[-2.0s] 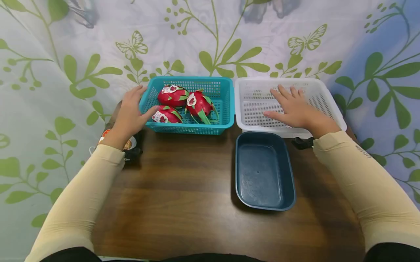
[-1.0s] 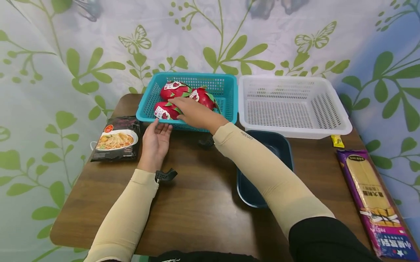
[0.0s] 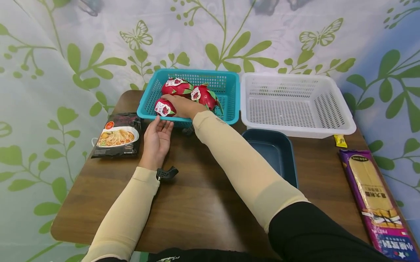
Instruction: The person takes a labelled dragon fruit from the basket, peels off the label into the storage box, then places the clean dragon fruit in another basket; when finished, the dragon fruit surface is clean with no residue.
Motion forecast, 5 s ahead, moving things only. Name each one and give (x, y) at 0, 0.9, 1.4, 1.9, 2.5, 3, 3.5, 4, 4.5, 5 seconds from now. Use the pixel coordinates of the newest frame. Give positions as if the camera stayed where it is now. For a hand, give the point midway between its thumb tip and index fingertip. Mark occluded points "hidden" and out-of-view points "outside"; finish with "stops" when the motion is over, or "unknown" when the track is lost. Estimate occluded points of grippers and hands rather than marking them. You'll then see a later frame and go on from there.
red dragon fruit: (167, 108) (166, 100) (174, 91) (194, 147) (194, 157) (196, 156) (195, 152) stops
white and red fruit label: (163, 108) (160, 99) (170, 89) (194, 149) (192, 158) (195, 155) (195, 153) (207, 166) (259, 155) (261, 160)
left hand: (161, 116) (160, 117) (160, 118) (161, 118) (181, 133) (198, 150) stops
right hand: (168, 108) (165, 98) (175, 89) (198, 146) (196, 155) (202, 156) (205, 152) (220, 158) (271, 151) (278, 149)

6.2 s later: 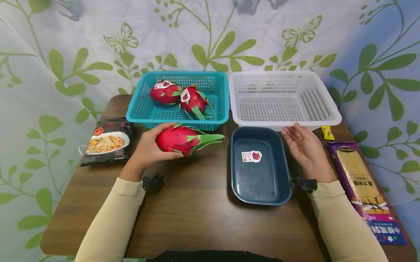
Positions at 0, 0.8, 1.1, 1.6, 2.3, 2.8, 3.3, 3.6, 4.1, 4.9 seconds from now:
red dragon fruit: (178, 140) (261, 90) (262, 90) (261, 88) (255, 95) (252, 99) stops
left hand: (182, 137) (264, 87) (270, 88) (267, 86) (257, 94) (247, 70) (166, 122) (156, 128) (155, 119) (154, 120)
right hand: (298, 122) (298, 123) (296, 124) (296, 124) (297, 125) (297, 126) (296, 125) (296, 125) (296, 125) (228, 108)

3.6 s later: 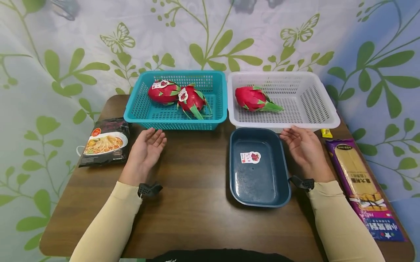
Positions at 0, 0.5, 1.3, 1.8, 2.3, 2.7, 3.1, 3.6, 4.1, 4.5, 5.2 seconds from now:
red dragon fruit: (191, 100) (191, 100) (191, 100) (188, 100) (192, 95) (180, 89) (178, 145) (180, 157) (183, 158) (183, 155) (186, 157)
white and red fruit label: (183, 95) (183, 95) (183, 95) (182, 95) (190, 86) (177, 81) (175, 139) (177, 153) (185, 155) (191, 168) (252, 167)
left hand: (155, 128) (154, 119) (153, 120) (152, 120) (153, 120) (152, 120) (154, 121) (176, 146) (186, 153) (185, 153) (186, 157)
right hand: (294, 124) (295, 123) (227, 107) (190, 100) (198, 92) (190, 90) (189, 142) (189, 155) (195, 155) (206, 161) (263, 173)

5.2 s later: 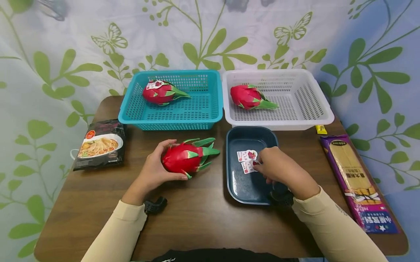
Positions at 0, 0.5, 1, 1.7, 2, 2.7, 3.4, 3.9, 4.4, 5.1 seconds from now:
red dragon fruit: (183, 158) (183, 157) (181, 157) (185, 140) (225, 110) (259, 105) (253, 107) (248, 108) stops
left hand: (183, 157) (180, 157) (180, 156) (182, 139) (222, 108) (264, 102) (251, 102) (168, 116) (149, 119) (150, 120)
right hand: (260, 171) (260, 169) (256, 174) (272, 133) (299, 122) (299, 117) (298, 118) (297, 119) (294, 122) (249, 100)

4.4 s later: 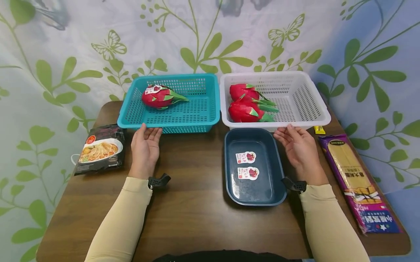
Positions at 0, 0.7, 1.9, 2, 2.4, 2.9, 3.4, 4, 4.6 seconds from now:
red dragon fruit: (158, 96) (158, 96) (157, 97) (158, 98) (156, 100) (163, 101) (173, 112) (180, 157) (178, 158)
white and red fruit label: (153, 90) (153, 90) (153, 91) (152, 91) (148, 95) (152, 99) (163, 104) (169, 153) (172, 153)
left hand: (147, 123) (148, 123) (148, 125) (148, 125) (147, 125) (146, 126) (147, 125) (161, 136) (182, 159)
right hand: (291, 123) (244, 102) (176, 98) (176, 98) (173, 104) (173, 89) (200, 101) (200, 147) (194, 148)

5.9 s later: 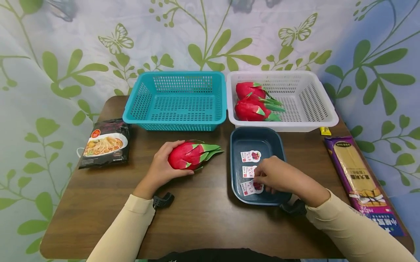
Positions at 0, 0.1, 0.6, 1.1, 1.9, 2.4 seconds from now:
red dragon fruit: (187, 156) (187, 155) (186, 156) (206, 132) (306, 98) (301, 104)
left hand: (191, 156) (191, 157) (190, 156) (210, 131) (310, 101) (305, 110)
right hand: (256, 182) (258, 182) (268, 155) (308, 120) stops

